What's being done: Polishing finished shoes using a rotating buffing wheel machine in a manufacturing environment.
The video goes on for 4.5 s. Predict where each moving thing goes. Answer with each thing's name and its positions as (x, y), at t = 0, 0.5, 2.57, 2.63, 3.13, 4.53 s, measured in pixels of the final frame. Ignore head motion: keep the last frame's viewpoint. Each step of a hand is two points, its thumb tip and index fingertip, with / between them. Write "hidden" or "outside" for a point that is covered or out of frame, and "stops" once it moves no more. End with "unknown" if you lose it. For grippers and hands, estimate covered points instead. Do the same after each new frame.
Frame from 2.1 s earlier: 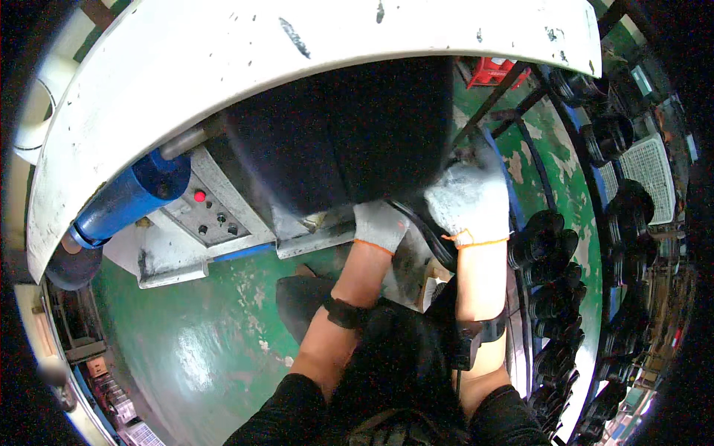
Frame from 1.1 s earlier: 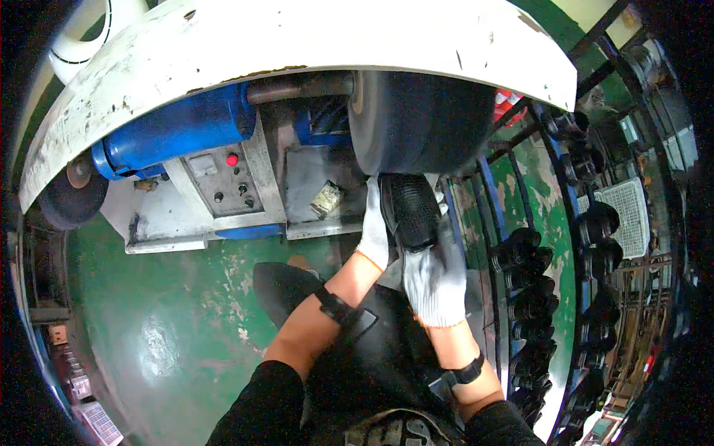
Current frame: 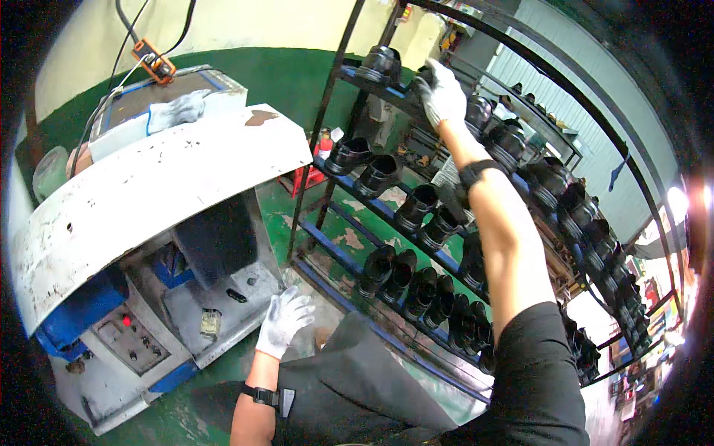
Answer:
black leather shoe: (479, 114) (467, 123) (225, 307) (225, 307) (249, 330) (196, 297)
left hand: (271, 297)/(296, 289) (284, 303)/(300, 295) (181, 283)/(196, 273) (184, 283)/(198, 272) (195, 290)/(200, 283) (161, 290)/(171, 267)
right hand: (420, 80)/(437, 63) (459, 96)/(478, 88) (246, 287)/(241, 280) (248, 286)/(241, 277) (254, 278)/(242, 266) (220, 293)/(212, 272)

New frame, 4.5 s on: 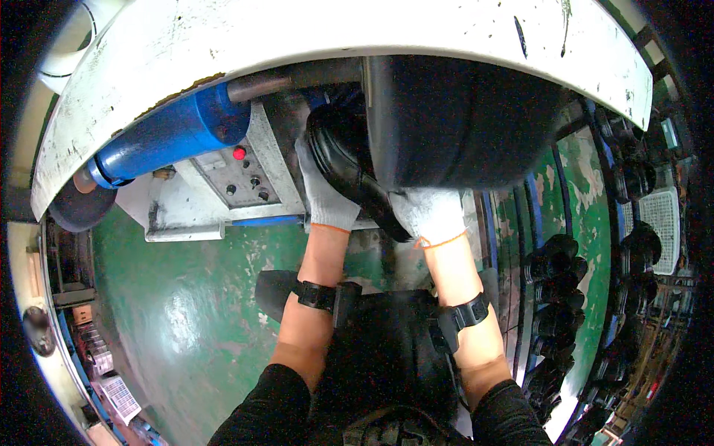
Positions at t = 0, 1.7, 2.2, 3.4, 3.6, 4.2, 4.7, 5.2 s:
black leather shoe: (351, 167) (438, 226) (541, 339) hidden hidden hidden hidden hidden
black leather shoe: hidden hidden hidden hidden (639, 394) (416, 267) (402, 236) (378, 196)
left hand: (305, 138)/(335, 114) (392, 186)/(437, 178) (434, 228)/(477, 238) (436, 222)/(460, 228) (447, 249)/(467, 255) (384, 209)/(434, 205) (367, 170)/(406, 169) (332, 136)/(351, 127)
right hand: (388, 179)/(393, 147) (500, 247)/(449, 211) (489, 411)/(508, 408) unknown

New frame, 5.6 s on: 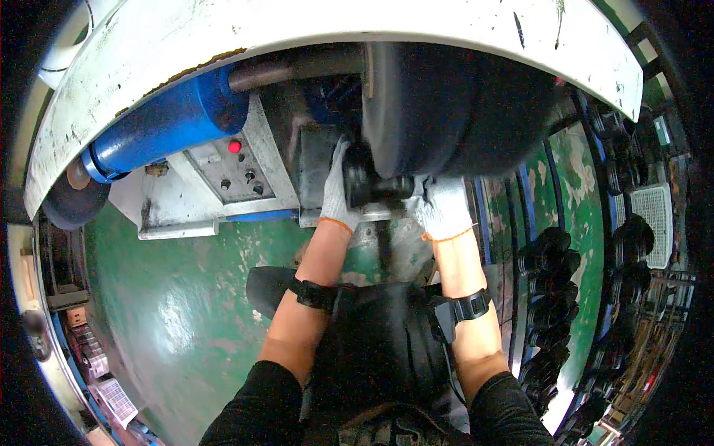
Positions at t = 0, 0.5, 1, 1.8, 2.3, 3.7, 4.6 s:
black leather shoe: (374, 182) (379, 221) (378, 211) (379, 182) (332, 155) (418, 188) (474, 290)
left hand: (335, 147)/(348, 138) (336, 143)/(355, 141) (366, 150)/(390, 152) (371, 142)/(394, 127) (289, 131)/(318, 107) (364, 155)/(396, 142) (441, 216)/(499, 231)
right hand: (416, 173)/(415, 164) (412, 173)/(417, 154) (429, 170)/(432, 144) (452, 181)/(449, 157) (385, 174)/(389, 146) (457, 181)/(440, 162) (437, 381)/(445, 375)

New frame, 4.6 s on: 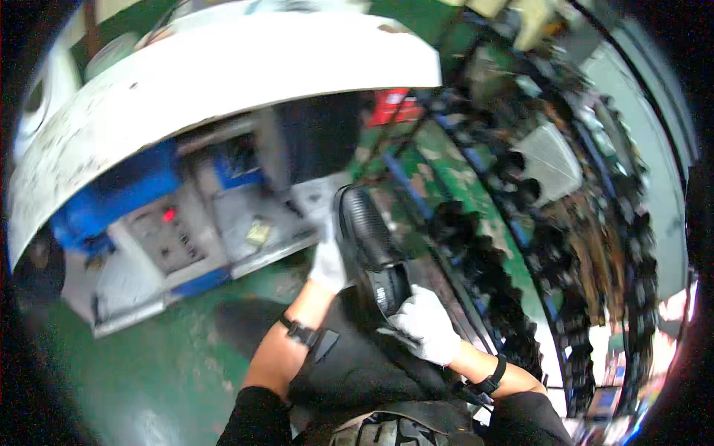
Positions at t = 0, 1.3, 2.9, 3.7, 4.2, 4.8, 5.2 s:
black leather shoe: (374, 251) (602, 137) hidden hidden hidden hidden hidden
black leather shoe: hidden (627, 180) (303, 233) (280, 213) (291, 245) (286, 233) (279, 230)
left hand: (325, 210)/(373, 207) (337, 222)/(357, 221) (253, 188)/(285, 181) (247, 196)/(261, 192) (239, 193)/(248, 198) (279, 199)/(284, 189) (272, 198)/(282, 187)
right hand: (389, 333)/(392, 323) (615, 182)/(625, 194) (314, 212)/(310, 204) (319, 187)/(314, 190) (316, 188)/(302, 183) (322, 176)/(316, 164) (336, 193)/(327, 175)

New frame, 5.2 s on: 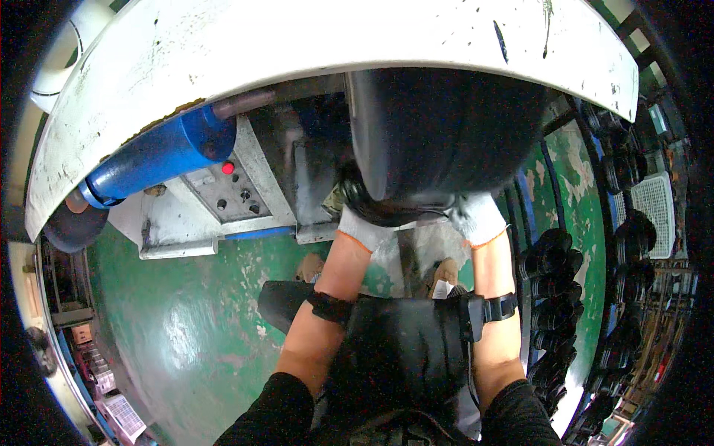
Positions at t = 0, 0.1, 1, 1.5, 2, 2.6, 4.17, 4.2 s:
black leather shoe: (385, 210) (404, 204) (408, 211) (456, 230) (439, 214) (465, 279) hidden hidden
left hand: (388, 171)/(405, 160) (381, 162)/(400, 150) (356, 150)/(383, 134) (430, 172)/(432, 153) (385, 173)/(412, 160) (427, 213)/(479, 221) (449, 225)/(467, 228) (448, 225)/(466, 228)
right hand: (466, 191)/(463, 166) (461, 189)/(460, 165) (428, 177)/(433, 143) (484, 177)/(491, 158) (444, 208)/(445, 177) (426, 349)/(437, 333) unknown

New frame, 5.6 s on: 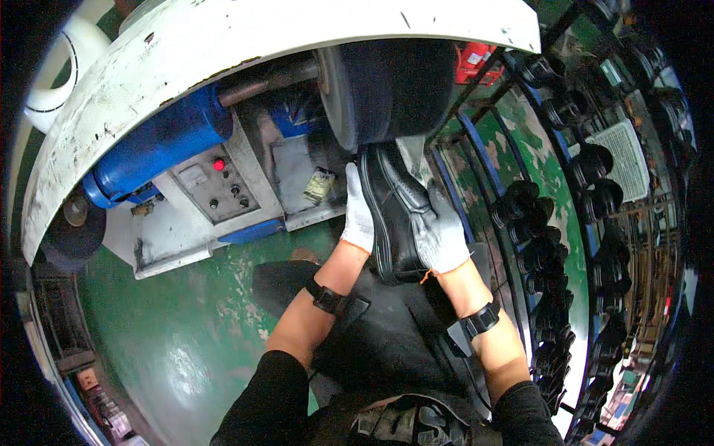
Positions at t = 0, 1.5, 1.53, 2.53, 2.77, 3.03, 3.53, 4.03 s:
black leather shoe: (394, 212) (352, 174) (351, 175) (361, 191) (365, 186) (375, 179) (333, 166) (308, 147)
left hand: (349, 163)/(386, 153) (319, 138)/(335, 131) (317, 140)/(332, 133) (365, 150)/(383, 149) (362, 161)/(371, 147) (349, 164)/(360, 149) (298, 143)/(316, 125) (269, 141)/(289, 117)
right hand: (419, 204)/(415, 181) (380, 163)/(384, 156) (380, 164)/(384, 156) (410, 155)/(399, 130) (409, 156)/(400, 130) (411, 157)/(408, 147) (383, 162)/(376, 146) (346, 165)/(346, 145)

